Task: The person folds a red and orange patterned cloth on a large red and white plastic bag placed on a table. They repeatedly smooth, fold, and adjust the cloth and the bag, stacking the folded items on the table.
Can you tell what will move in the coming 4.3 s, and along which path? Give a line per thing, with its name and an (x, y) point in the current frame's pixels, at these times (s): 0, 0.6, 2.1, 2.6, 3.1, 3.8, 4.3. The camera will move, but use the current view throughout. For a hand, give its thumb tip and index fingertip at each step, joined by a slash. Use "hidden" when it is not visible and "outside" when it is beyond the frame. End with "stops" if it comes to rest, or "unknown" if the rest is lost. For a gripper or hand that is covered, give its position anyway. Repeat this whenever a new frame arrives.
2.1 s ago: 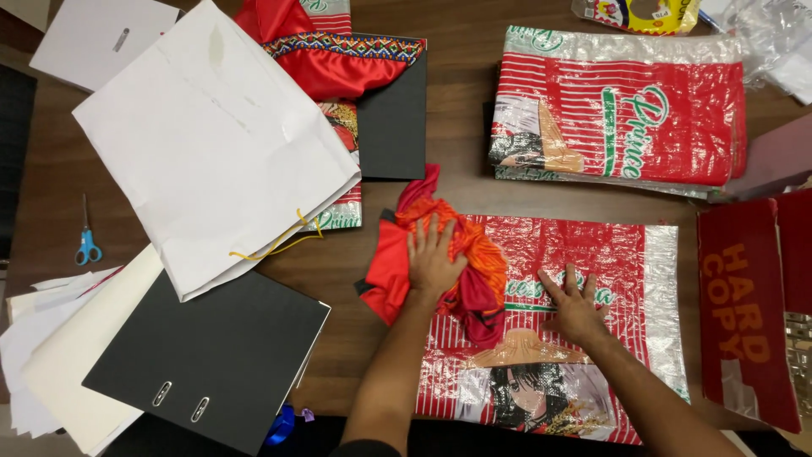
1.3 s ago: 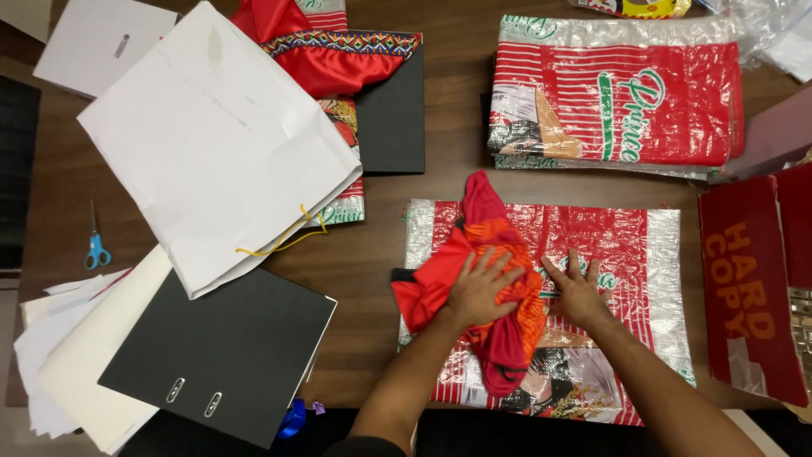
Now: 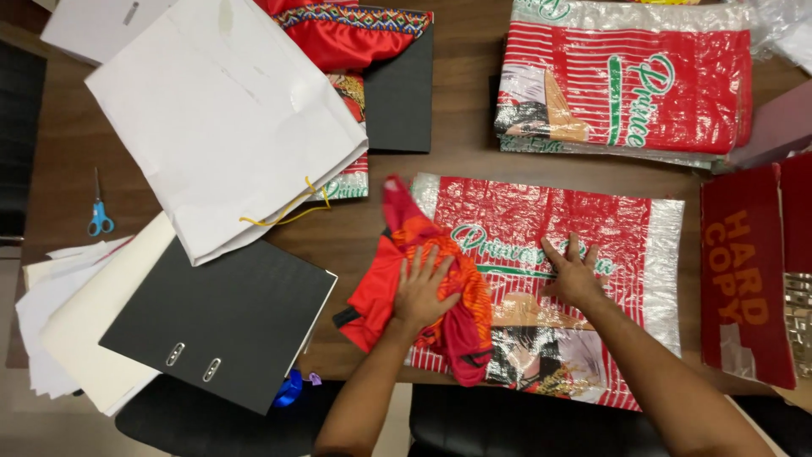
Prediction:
red and orange patterned cloth: (421, 287) (516, 340) (546, 353) (496, 308) (507, 308) (501, 322) (519, 264)
red and white printed plastic sack: (543, 289) (565, 302) outside outside outside outside (775, 264)
left hand: (459, 296)/(450, 254) (558, 367)/(557, 323) (596, 377)/(598, 336) (545, 328)/(544, 289) (555, 326)/(554, 287) (548, 332)/(543, 294) (558, 241)/(545, 205)
right hand: (539, 296)/(540, 238) (545, 287)/(544, 237) (645, 413)/(647, 391) unknown

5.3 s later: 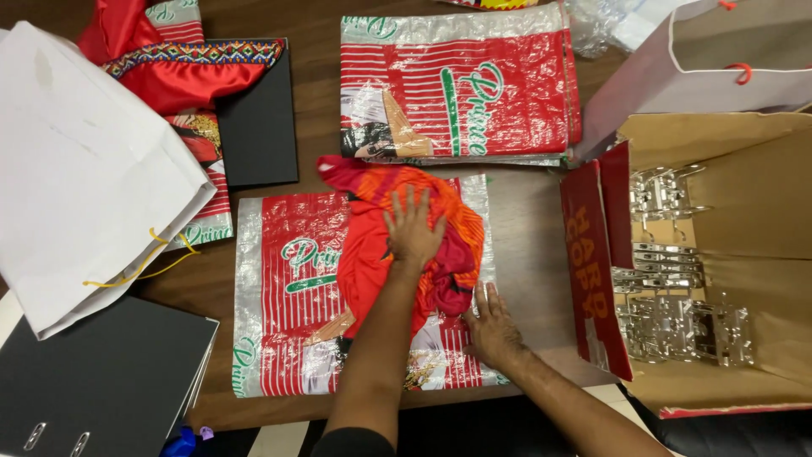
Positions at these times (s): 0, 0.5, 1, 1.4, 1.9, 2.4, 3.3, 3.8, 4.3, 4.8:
red and orange patterned cloth: (409, 246) (415, 263) (389, 288) (442, 275) (387, 298) (376, 322) (430, 322) (401, 346) (452, 347) (373, 364)
red and white printed plastic sack: (365, 287) (359, 325) (357, 363) (368, 380) (359, 439) outside (358, 452) outside outside (353, 450)
left hand: (442, 213)/(417, 187) (453, 252)/(444, 215) (420, 269)/(398, 236) (485, 280)/(487, 243) (424, 287)/(410, 251) (412, 316)/(396, 280) (475, 327)/(468, 287) (446, 346)/(441, 308) (507, 357)/(502, 320) (416, 378)/(408, 335)
right hand: (463, 352)/(465, 301) (463, 356)/(477, 320) (473, 350)/(460, 300) (473, 343)/(470, 308) (479, 359)/(465, 304) (462, 315)/(473, 272) (457, 270)/(486, 233) (453, 269)/(481, 236) (452, 277)/(480, 237) (454, 286)/(471, 240)

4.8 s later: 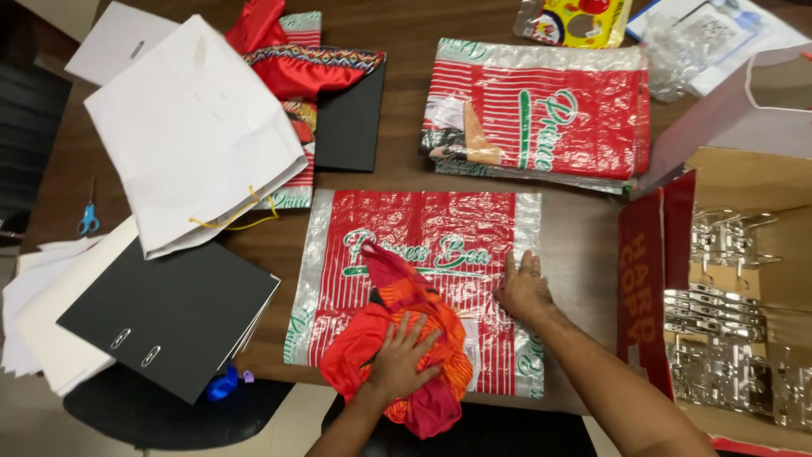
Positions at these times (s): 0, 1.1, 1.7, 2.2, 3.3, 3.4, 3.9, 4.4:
red and orange patterned cloth: (402, 348) (364, 337) (415, 311) (424, 265) (392, 245) (370, 238) (405, 277) (336, 271)
red and white printed plastic sack: (420, 289) (438, 285) (428, 279) (425, 278) (427, 281) (425, 283) (428, 283) (428, 276)
left hand: (441, 369)/(440, 328) (387, 329)/(365, 298) (444, 323)/(451, 292) (459, 255)/(462, 221) (415, 229)/(410, 199) (393, 215)/(383, 187) (433, 284)/(436, 252) (356, 258)/(345, 231)
right hand: (490, 289)/(512, 249) (495, 322)/(492, 276) (468, 330)/(470, 276) (471, 320)/(478, 292) (453, 338)/(474, 279) (451, 339)/(472, 275) (456, 334)/(471, 286) (449, 334)/(469, 273)

